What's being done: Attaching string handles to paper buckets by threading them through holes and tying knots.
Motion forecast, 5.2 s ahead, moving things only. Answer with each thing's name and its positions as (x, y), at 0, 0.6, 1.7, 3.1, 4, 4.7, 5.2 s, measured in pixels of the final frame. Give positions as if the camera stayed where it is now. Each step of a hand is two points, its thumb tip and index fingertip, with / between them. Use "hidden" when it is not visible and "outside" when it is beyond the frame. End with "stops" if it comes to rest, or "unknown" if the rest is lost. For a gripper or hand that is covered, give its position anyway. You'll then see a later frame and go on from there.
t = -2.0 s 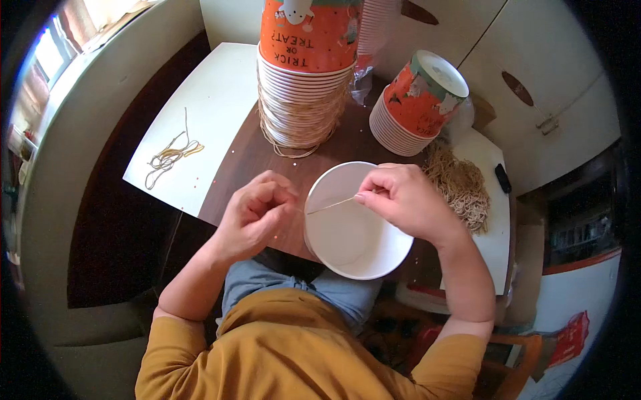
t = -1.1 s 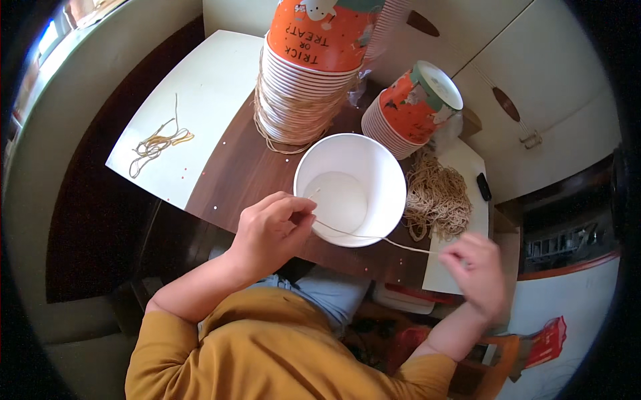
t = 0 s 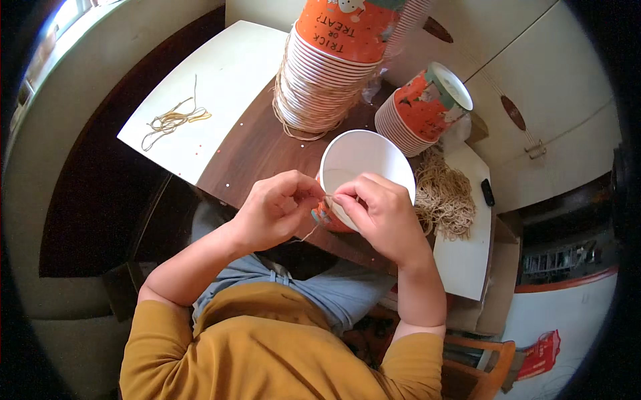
orange Halloween paper bucket: (365, 180) (355, 173) (283, 138) (272, 130) (277, 132) (283, 133) (275, 135)
beige twine string: (322, 212) (330, 219) (283, 196) (264, 184) (274, 183) (274, 188) (277, 188)
left hand: (313, 201)/(316, 193) (319, 223)/(326, 206) (267, 195)/(272, 188) (262, 187)/(254, 178) (267, 199)/(270, 185) (262, 198)/(261, 196) (263, 195)/(261, 193)
right hand: (340, 201)/(343, 192) (335, 224)/(339, 223) (292, 203)/(297, 199) (275, 190)/(260, 181) (286, 188)/(266, 176) (295, 185)/(281, 182) (299, 180)/(292, 181)

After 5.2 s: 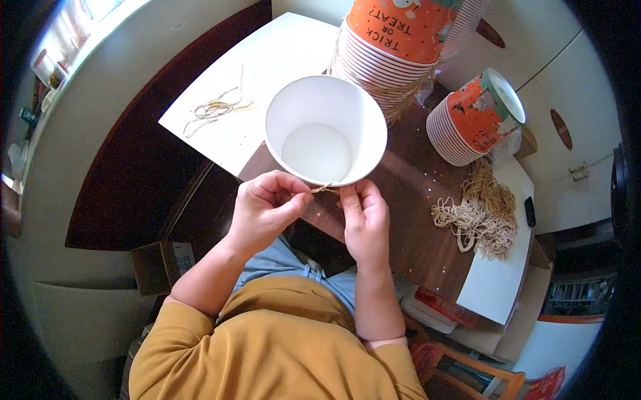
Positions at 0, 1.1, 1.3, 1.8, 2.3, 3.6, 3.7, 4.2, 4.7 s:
orange Halloween paper bucket: (324, 133) (325, 142) (326, 150) (390, 167) (387, 168) (364, 172) (363, 173) (367, 178) (409, 219)
beige twine string: (322, 189) (322, 223) (338, 229) (381, 219) (413, 172) (404, 220) (401, 221) (413, 224) (394, 195)
left hand: (306, 195)/(305, 192) (303, 256)/(305, 256) (311, 259)/(314, 256) (333, 200)/(329, 202) (333, 176)/(320, 197) (352, 120)/(347, 113) (351, 120)/(341, 115) (345, 126)/(348, 119) (342, 193)/(347, 185)
right hand: (346, 183)/(339, 182) (332, 198)/(335, 195) (356, 208)/(356, 201) (412, 256)/(427, 167) (464, 163)/(455, 178) (417, 173)/(419, 174) (413, 176)/(417, 180) (419, 172)/(421, 174) (397, 200)/(396, 197)

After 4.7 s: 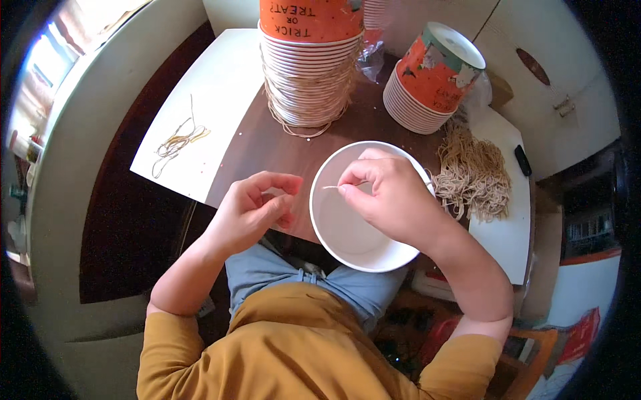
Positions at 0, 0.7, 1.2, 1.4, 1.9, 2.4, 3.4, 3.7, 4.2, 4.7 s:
orange Halloween paper bucket: (369, 206) (371, 208) (370, 207) (371, 207) (372, 206) (368, 194) (360, 199) (349, 203) (329, 182) (303, 166)
beige twine string: (346, 186) (413, 190) (413, 189) (413, 190) (334, 208) (408, 185) (388, 180) (337, 208) (319, 209) (304, 183)
left hand: (292, 197)/(299, 186) (301, 209)/(306, 196) (301, 210)/(304, 198) (303, 209)/(307, 198) (283, 220)/(279, 222) (309, 213)/(321, 217) (306, 230)/(309, 224) (297, 241)/(296, 234) (300, 240)/(299, 235) (293, 235)/(291, 231)
right hand: (349, 190)/(349, 187) (333, 204)/(335, 202) (328, 203)/(330, 203) (329, 205)/(330, 204) (314, 238)/(329, 197) (342, 255)/(348, 238) (324, 226)/(320, 217) (318, 259)/(315, 250) (321, 250)/(320, 243) (314, 235)/(308, 225)

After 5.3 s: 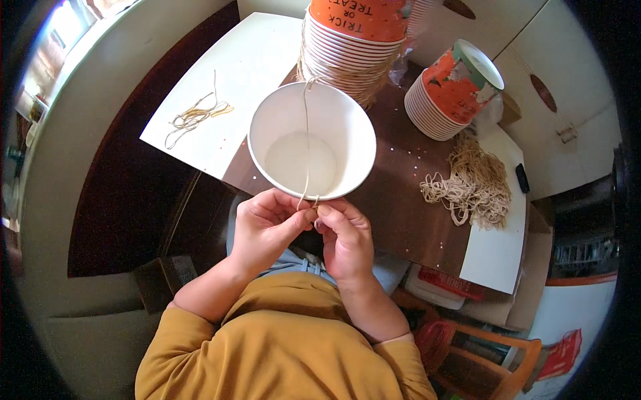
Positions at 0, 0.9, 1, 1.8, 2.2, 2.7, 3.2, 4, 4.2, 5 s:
orange Halloween paper bucket: (311, 143) (312, 148) (313, 148) (305, 136) (295, 148) (314, 151) (318, 49) outside outside outside
beige twine string: (307, 155) (308, 155) (308, 155) (295, 151) (288, 152) (295, 145) (381, 143) hidden hidden hidden
left hand: (309, 210)/(308, 206) (304, 219)/(309, 208) (305, 218)/(309, 208) (297, 201)/(297, 197) (295, 216)/(286, 217) (277, 218)/(269, 222) (221, 89)/(243, 49) outside (369, 14)/outside (341, 104)/(331, 61)
right hand: (323, 208)/(316, 201) (320, 216)/(313, 211) (320, 215)/(313, 210) (324, 202)/(333, 191) (297, 213)/(306, 206) (349, 175)/(369, 126) (414, 106)/(413, 59) outside outside (470, 83)/(480, 73)

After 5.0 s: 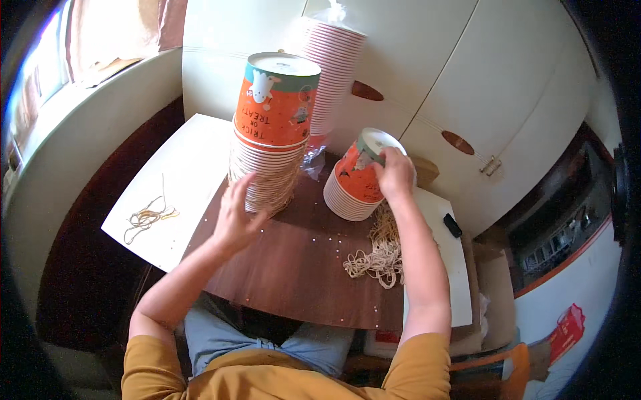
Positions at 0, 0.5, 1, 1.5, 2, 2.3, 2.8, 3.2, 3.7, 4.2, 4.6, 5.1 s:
orange Halloween paper bucket: (370, 165) (403, 123) (307, 255) (281, 263) stops
beige twine string: hidden hidden hidden hidden (382, 234) (381, 216) (400, 212) (387, 223) (380, 236) (371, 248) (325, 285) (325, 240)
left hand: (263, 209)/(251, 173) (282, 256)/(282, 229) (264, 250)/(257, 219) (235, 253)/(241, 226) (294, 240)/(300, 220) (363, 240)/(364, 220) (389, 237)/(387, 212) (388, 242)/(387, 237) (322, 246)/(315, 250) (291, 251)/(281, 259) (307, 261)/(293, 264) (313, 231)/(313, 216)
right hand: (374, 164)/(382, 153) (421, 116)/(432, 111) (348, 265)/(334, 260) (365, 252)/(365, 243) (390, 215)/(389, 215) (407, 196)/(404, 197) (413, 204)/(406, 205) (404, 221)/(398, 222) (445, 231)/(442, 230) (438, 243)/(437, 242) (371, 277)/(385, 237) (329, 241)/(327, 242)

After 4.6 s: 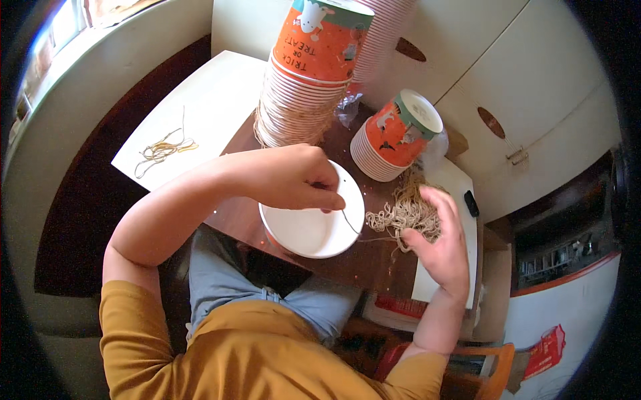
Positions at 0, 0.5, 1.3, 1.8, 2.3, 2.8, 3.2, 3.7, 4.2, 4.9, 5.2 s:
orange Halloween paper bucket: (311, 209) (311, 209) (323, 225) (322, 223) (322, 223) (322, 223) (323, 224) (320, 222) (320, 222) (326, 226) (326, 225)
beige twine string: (359, 237) (364, 188) (305, 195) (308, 195) (317, 205) (309, 206) (306, 192) (302, 201) (309, 200) (304, 191) (302, 186)
left hand: (345, 206)/(326, 209) (352, 176)/(353, 161) (281, 188)/(284, 185) (289, 200)/(296, 182) (299, 207)/(297, 201) (281, 191)/(285, 182) (283, 185)/(288, 179) (298, 194)/(297, 206) (292, 212)/(298, 200) (284, 181)/(291, 175) (288, 186)/(295, 181)
right hand: (404, 238)/(425, 198) (368, 189)/(365, 191) (313, 199)/(315, 203) (316, 200)/(315, 197) (312, 210)/(312, 202) (304, 202)/(303, 207) (308, 191)/(308, 195) (309, 205)/(310, 199) (310, 205)/(310, 201) (306, 191)/(306, 197) (305, 187)/(305, 194)

